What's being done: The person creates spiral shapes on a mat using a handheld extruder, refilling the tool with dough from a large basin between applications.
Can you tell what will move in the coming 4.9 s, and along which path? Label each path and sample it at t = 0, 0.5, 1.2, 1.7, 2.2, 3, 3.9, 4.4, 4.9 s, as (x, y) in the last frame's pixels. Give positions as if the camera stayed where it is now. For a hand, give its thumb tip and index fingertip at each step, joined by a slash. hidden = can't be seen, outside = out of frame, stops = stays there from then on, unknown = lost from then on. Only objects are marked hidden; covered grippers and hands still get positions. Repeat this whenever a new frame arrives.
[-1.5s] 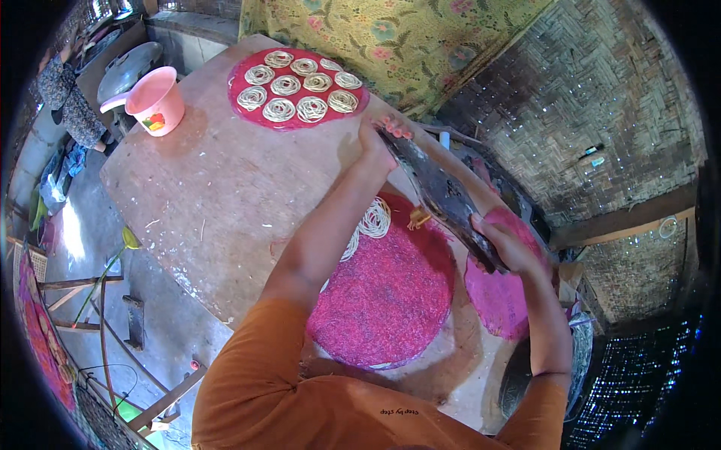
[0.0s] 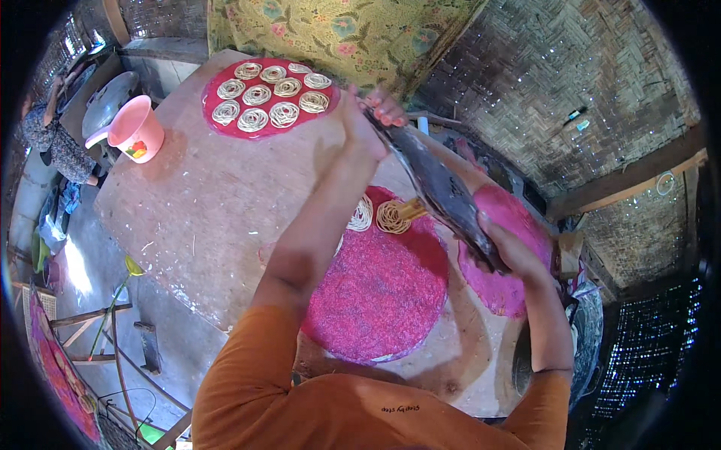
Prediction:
wooden extruder half with brass barrel: (428, 200) (444, 230) (439, 241) (445, 238) (444, 229) (414, 384) (474, 311) (582, 289) (530, 300)
wooden extruder half with white plunger: (444, 189) (456, 215) (448, 220) (454, 219) (449, 211) (403, 321) (592, 437) (511, 326) (511, 326)
wooden dough spatula: hidden hidden hidden (557, 385) (557, 385) (557, 385) (557, 385) (557, 385) (586, 385)
left hand: (350, 82)/(367, 107) (376, 121)/(389, 137) (378, 134)/(386, 152) (384, 142)/(387, 157) (367, 132)/(370, 153) (499, 308)/(494, 306) (477, 345)/(493, 326) (594, 305)/(598, 287) (530, 325)/(539, 303)
right hand: (482, 211)/(470, 248) (496, 233)/(491, 268) (487, 242)/(486, 274) (499, 238)/(457, 247) (458, 244)/(435, 244) (476, 371)/(477, 347) unknown

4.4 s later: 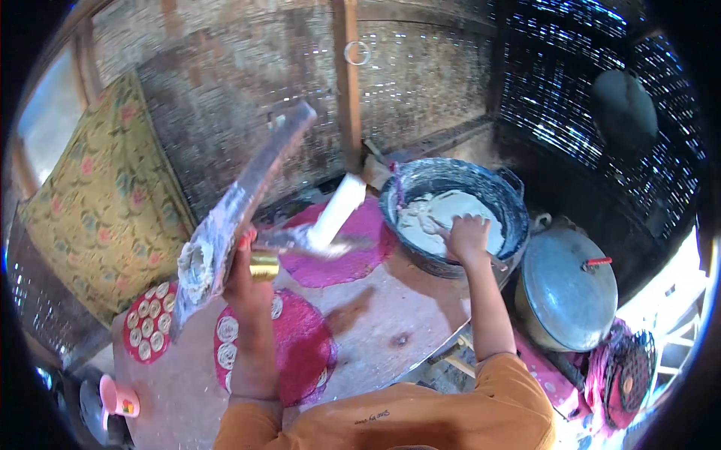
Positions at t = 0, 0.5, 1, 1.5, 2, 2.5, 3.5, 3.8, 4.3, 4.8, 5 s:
wooden extruder half with brass barrel: (214, 259) (314, 259) (302, 256) (340, 241) (370, 264) (310, 260) (314, 265) (262, 251) (291, 232) (300, 235) (277, 240)
wooden extruder half with white plunger: (315, 238) (315, 238) (315, 238) (315, 238) (315, 238) (315, 238) (315, 238) (315, 238) (315, 238) (315, 238) (325, 267)
wooden dough spatula: (444, 229) (498, 199) (466, 215) (539, 223) (507, 274) (338, 312) (372, 294) (370, 294) (343, 310) (363, 268) (474, 246)
left hand: (250, 242)/(250, 231) (342, 265)/(332, 249) (335, 255)/(327, 244) (430, 247)/(428, 228) (379, 263)/(375, 243) (317, 255)/(306, 243) (317, 261)/(303, 243) (284, 258)/(273, 242) (309, 237)/(296, 221) (308, 234)/(292, 216) (299, 241)/(280, 220)
right hand: (447, 231)/(454, 225) (500, 205)/(501, 208) (473, 222)/(474, 220) (542, 228)/(542, 225) (554, 263)/(539, 247) (401, 299)/(387, 276) (383, 277)/(366, 254) (418, 281)/(401, 261) (376, 297)/(364, 272) (408, 279)/(395, 260) (481, 240)/(480, 231)

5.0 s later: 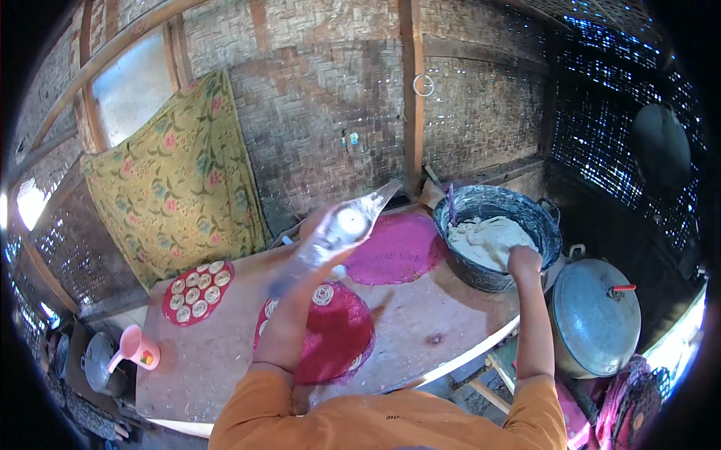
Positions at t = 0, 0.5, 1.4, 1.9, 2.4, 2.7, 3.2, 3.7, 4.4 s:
wooden extruder half with brass barrel: (345, 224) (294, 253) (338, 343) (299, 337) (285, 347) (268, 355) (268, 357) (271, 352) (271, 332)
wooden extruder half with white plunger: (323, 277) (391, 307) (313, 301) (300, 292) (290, 320) (276, 326) (274, 328) (276, 331) (277, 306)
left hand: (363, 228)/(350, 209) (304, 267)/(303, 256) (358, 379)/(366, 356) (194, 269)/(233, 236) (217, 325)/(228, 316) (199, 331)/(208, 322) (198, 334)/(208, 327) (203, 329)/(214, 325) (207, 313)/(216, 309)
right hand: (511, 254)/(511, 247) (411, 275)/(362, 286) (350, 326)/(324, 298) (362, 287)/(346, 337) (311, 320)/(322, 339) (297, 326)/(316, 343) (297, 328)/(315, 342) (304, 331)/(317, 343) (293, 300)/(319, 316)

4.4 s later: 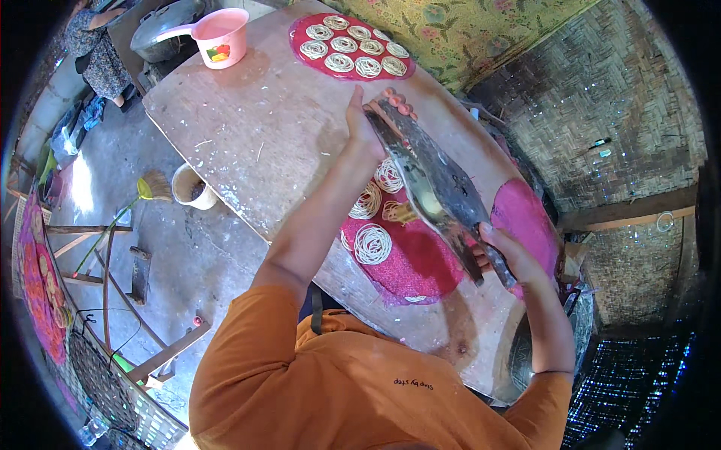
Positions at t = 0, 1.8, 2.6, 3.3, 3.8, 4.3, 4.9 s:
wooden extruder half with brass barrel: (415, 200) (456, 188) (446, 179) (431, 252) (437, 263) (434, 268) (383, 266)
wooden extruder half with white plunger: (451, 186) (473, 173) (458, 170) (448, 242) (457, 245) (449, 248) (422, 256)
left hand: (362, 85)/(383, 96) (403, 83)/(418, 96) (400, 82)/(410, 97) (389, 135)/(400, 155) (388, 130)/(401, 154) (382, 145)/(391, 169) (383, 193)/(400, 221)
right hand: (487, 221)/(472, 253) (510, 197)/(494, 232) (488, 194)/(474, 221) (485, 269)/(460, 298) (492, 279)/(473, 311) (482, 281)/(469, 310) (513, 330)/(495, 335)

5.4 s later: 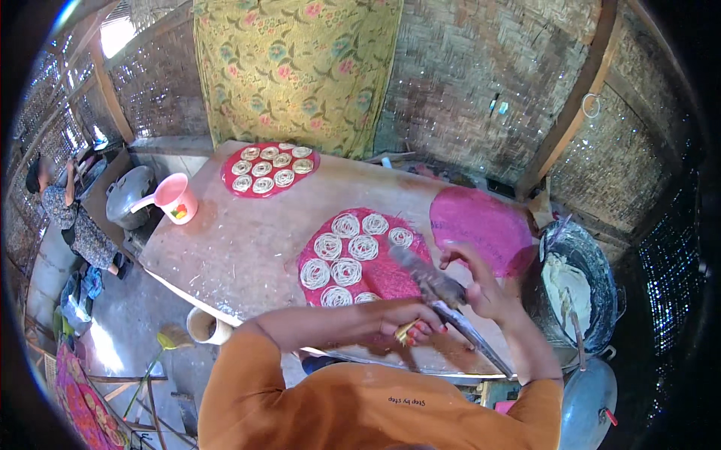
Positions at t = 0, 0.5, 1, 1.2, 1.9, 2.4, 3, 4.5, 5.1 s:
wooden extruder half with brass barrel: (442, 313) (416, 238) (459, 173) (477, 221) (463, 235) (523, 192) (487, 222) (434, 180) (474, 188)
wooden extruder half with white plunger: (434, 281) (570, 275) (485, 264) stops
wooden dough spatula: (576, 328) (576, 328) (576, 328) (588, 311) (593, 292) (615, 267) (558, 262) (549, 199) (503, 247)
left hand: (429, 332)/(430, 333) (422, 254)/(429, 242) (484, 179)/(489, 169) (490, 237)/(487, 220) (475, 243)/(472, 225) (522, 212)/(524, 194) (488, 222)/(488, 205) (448, 185)/(444, 177) (486, 204)/(483, 182)
right hand: (451, 288)/(441, 257) (603, 211)/(616, 190) (566, 285)/(573, 283) (587, 326)/(586, 326) (587, 294)/(587, 294) (624, 283)/(622, 282) (545, 270)/(546, 248) (557, 247)/(563, 212) (504, 269)/(505, 248)

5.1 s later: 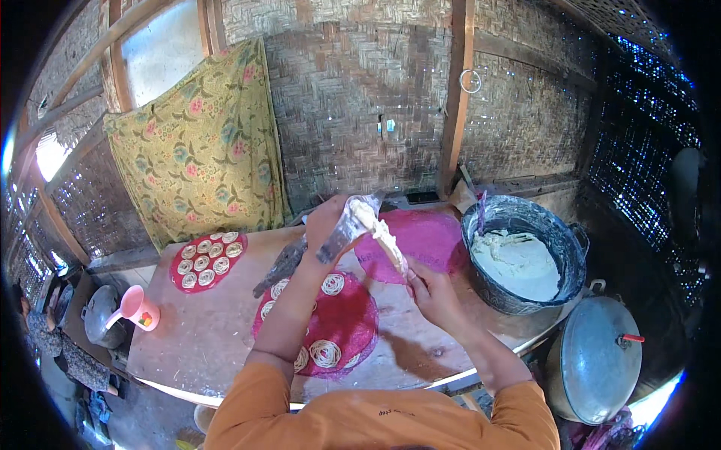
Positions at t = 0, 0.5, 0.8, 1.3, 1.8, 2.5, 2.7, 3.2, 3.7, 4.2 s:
wooden extruder half with brass barrel: (355, 219) (295, 201) (306, 236) (329, 329) (348, 320) (328, 297) (325, 294) (315, 291) (317, 287) (322, 296)
wooden extruder half with white plunger: (288, 263) (288, 263) (381, 293) (301, 260) (273, 257) (248, 268) (283, 268) (278, 267) (272, 267) (279, 276)
wooden dough spatula: (399, 259) (527, 285) (527, 285) (527, 285) (527, 285) (527, 285) hidden hidden hidden hidden
left hand: (371, 228)/(362, 210) (318, 218)/(320, 208) (323, 237)/(329, 231) (353, 334)/(349, 306) (348, 355)/(365, 296) (261, 216)/(291, 191) (274, 230)/(296, 221) (256, 248)/(270, 235) (252, 248)/(265, 235) (262, 259)/(274, 251)
right hand: (415, 275)/(408, 257) (462, 277)/(453, 276) (443, 274)/(385, 277) (373, 322)/(373, 260) (440, 276)/(372, 311) (417, 273)/(361, 319) (386, 265)/(358, 306) (351, 262)/(354, 289) (351, 262)/(358, 286) (360, 277)/(360, 294)

